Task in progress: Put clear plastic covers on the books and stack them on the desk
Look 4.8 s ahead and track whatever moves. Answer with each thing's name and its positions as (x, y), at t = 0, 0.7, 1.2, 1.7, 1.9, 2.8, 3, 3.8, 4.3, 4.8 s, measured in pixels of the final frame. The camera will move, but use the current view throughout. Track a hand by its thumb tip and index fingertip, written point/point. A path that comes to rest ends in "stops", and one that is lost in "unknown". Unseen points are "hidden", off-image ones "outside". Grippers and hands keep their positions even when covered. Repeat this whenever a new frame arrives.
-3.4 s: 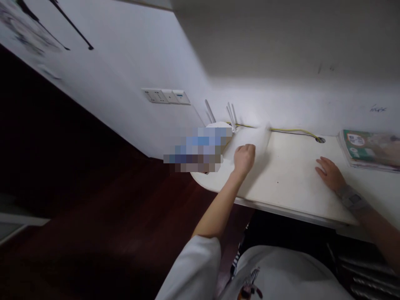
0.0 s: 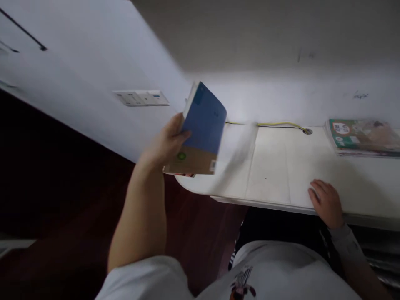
blue physics textbook: (200, 132) (262, 171) (264, 171) (267, 169) (270, 168) (279, 169) (280, 169) (284, 172) stops
left hand: (189, 128)/(186, 119) (248, 167)/(248, 158) (247, 175)/(243, 168) (251, 175)/(252, 163) (279, 193)/(271, 162) (310, 194)/(316, 189) (317, 195)/(321, 190) (323, 204)/(328, 199) (308, 198)/(316, 190) (304, 196)/(314, 190)
right hand: (310, 191)/(309, 185) (309, 190)/(309, 185) (310, 191)/(309, 185) (310, 191)/(309, 185) (309, 191)/(308, 184) (329, 188)/(327, 178) (330, 188)/(327, 178) (330, 188)/(326, 179) (329, 190)/(327, 183) (326, 193)/(332, 183)

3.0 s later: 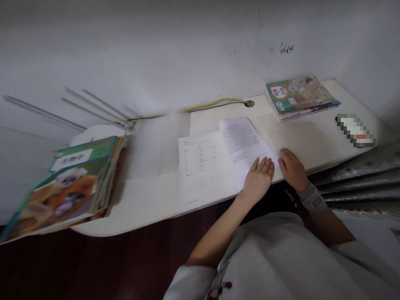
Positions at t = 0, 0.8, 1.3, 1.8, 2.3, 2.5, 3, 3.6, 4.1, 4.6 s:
blue physics textbook: (225, 161) (230, 162) (231, 161) (231, 162) (234, 160) (235, 159) (238, 158) (240, 158) (243, 155) (246, 153)
left hand: (269, 172)/(273, 164) (277, 177)/(280, 170) (262, 179)/(267, 167) (258, 178)/(266, 167) (263, 177)/(270, 166) (264, 174)/(271, 163) (266, 174)/(274, 164) (267, 174)/(275, 164) (270, 171)/(278, 161) (221, 165)/(208, 151)

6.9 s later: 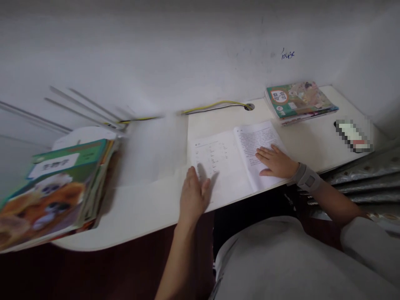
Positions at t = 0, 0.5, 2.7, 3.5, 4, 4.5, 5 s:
blue physics textbook: (239, 163) (238, 163) (255, 160) (257, 158) (264, 150) (254, 157) (254, 156)
clear plastic book cover: (236, 163) (235, 165) (242, 168) (242, 168) (242, 168) (242, 168) (226, 170)
left hand: (207, 180)/(193, 168) (197, 183)/(184, 169) (268, 143)/(268, 142) (224, 163)/(223, 167) (251, 139)/(252, 153) (216, 168)/(213, 160) (213, 178)/(203, 167)

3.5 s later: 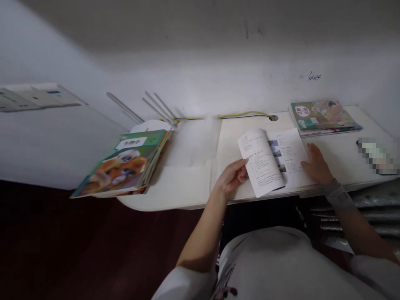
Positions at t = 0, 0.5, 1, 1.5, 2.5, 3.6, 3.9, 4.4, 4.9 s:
blue physics textbook: (275, 162) (283, 154) (273, 160) stops
clear plastic book cover: (259, 165) (259, 165) (259, 165) (250, 165) stops
left hand: (248, 160)/(246, 164) (274, 142)/(272, 156) (239, 164)/(237, 158) (234, 173)/(228, 163) (243, 180)/(237, 166) (244, 179)/(237, 163) (242, 180)/(238, 164) (240, 178)/(237, 162) (238, 180)/(236, 163)
right hand: (301, 161)/(303, 145) (302, 154)/(303, 135) (257, 169)/(252, 151) (254, 167)/(251, 153) (247, 190)/(247, 168) (243, 195)/(245, 173) (243, 155)/(243, 141) (243, 166)/(243, 150) (242, 162)/(242, 148)

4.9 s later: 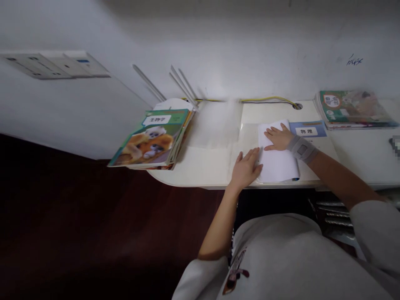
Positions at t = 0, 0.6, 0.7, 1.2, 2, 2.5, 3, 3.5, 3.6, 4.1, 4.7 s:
clear plastic book cover: (278, 153) (280, 153) (280, 153) (280, 154) (281, 154) (280, 154) (280, 154) (280, 154) (280, 154) (283, 154) (292, 141)
left hand: (260, 165)/(259, 148) (262, 165)/(259, 152) (258, 163)/(257, 151) (259, 169)/(258, 156) (265, 182)/(267, 181) (289, 178)/(294, 167) (285, 180)/(288, 170) (281, 181)/(285, 170) (277, 179)/(276, 165) (240, 156)/(238, 161) (307, 162)/(305, 163)
right hand: (263, 148)/(263, 134) (281, 137)/(281, 124) (282, 139)/(281, 125) (280, 136)/(276, 127) (276, 138)/(276, 128) (277, 137)/(277, 124) (276, 141)/(277, 127) (272, 143)/(274, 130) (271, 143)/(273, 131) (274, 181)/(280, 155) (302, 177)/(293, 166)

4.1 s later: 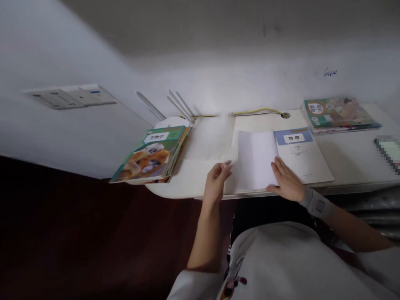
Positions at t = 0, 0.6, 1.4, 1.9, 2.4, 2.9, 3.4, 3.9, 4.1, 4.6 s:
clear plastic book cover: (269, 161) (271, 148) (280, 156) stops
left hand: (229, 165)/(228, 170) (278, 167)/(281, 168) (250, 151)/(249, 153) (251, 152)/(246, 147) (281, 166)/(275, 152) (259, 158)/(250, 149) (248, 142)/(247, 142) (247, 139)/(246, 137) (266, 141)/(258, 132) (280, 151)/(270, 142)
right hand: (264, 188)/(269, 162) (290, 182)/(280, 171) (306, 143)/(307, 150) (305, 146)/(306, 146) (276, 166)/(274, 151) (294, 150)/(296, 140) (299, 133)/(299, 134) (298, 132)/(297, 131) (298, 132)/(297, 130) (293, 130)/(293, 127)

